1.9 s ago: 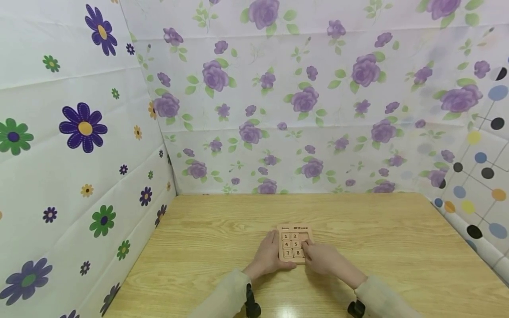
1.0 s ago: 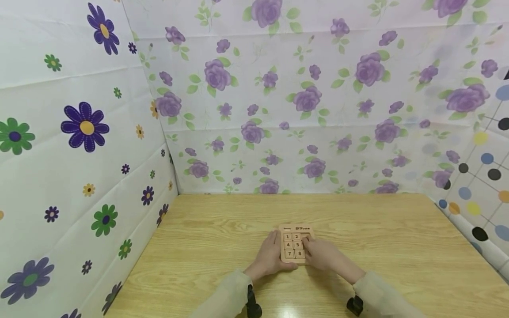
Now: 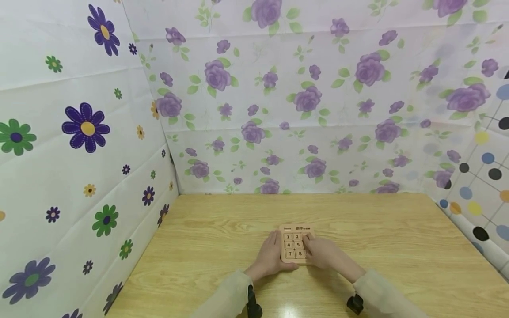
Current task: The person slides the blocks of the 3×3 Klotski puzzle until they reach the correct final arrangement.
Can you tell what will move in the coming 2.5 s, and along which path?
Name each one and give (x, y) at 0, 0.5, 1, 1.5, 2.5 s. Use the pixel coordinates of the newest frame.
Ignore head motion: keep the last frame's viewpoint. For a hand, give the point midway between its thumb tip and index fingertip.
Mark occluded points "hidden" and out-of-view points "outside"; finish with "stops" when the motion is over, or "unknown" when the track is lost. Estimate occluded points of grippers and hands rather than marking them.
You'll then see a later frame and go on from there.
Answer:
right hand: (300, 241) (301, 246) (304, 254) (304, 256) (303, 252)

